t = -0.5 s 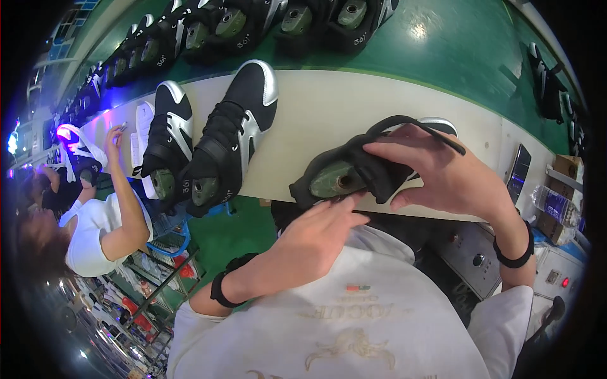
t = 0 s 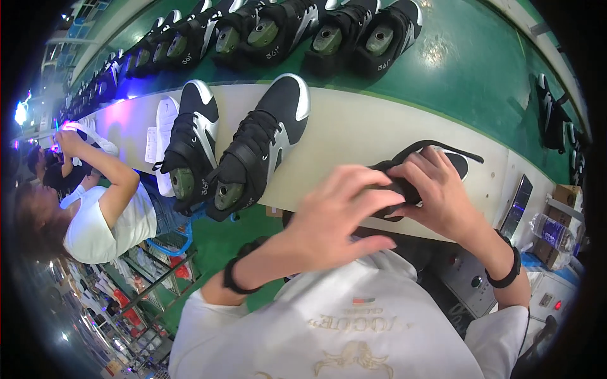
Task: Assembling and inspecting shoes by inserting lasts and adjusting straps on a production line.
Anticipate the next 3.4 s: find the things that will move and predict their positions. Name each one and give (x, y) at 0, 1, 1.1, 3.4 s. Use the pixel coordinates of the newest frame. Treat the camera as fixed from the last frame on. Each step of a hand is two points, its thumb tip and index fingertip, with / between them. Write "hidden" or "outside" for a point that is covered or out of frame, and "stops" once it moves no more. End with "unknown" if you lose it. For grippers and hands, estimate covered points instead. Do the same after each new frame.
black and silver sneaker: (403, 185) (419, 157) (420, 162) (476, 157)
black and silver sneaker: (258, 144) (258, 144) (258, 144) (380, 155)
left hand: (386, 227)/(396, 198) (383, 141)/(382, 133) (382, 140)/(382, 131) (349, 212)/(343, 169)
right hand: (396, 212)/(395, 175) (392, 172)/(397, 157) (387, 182)/(392, 162) (322, 189)/(324, 180)

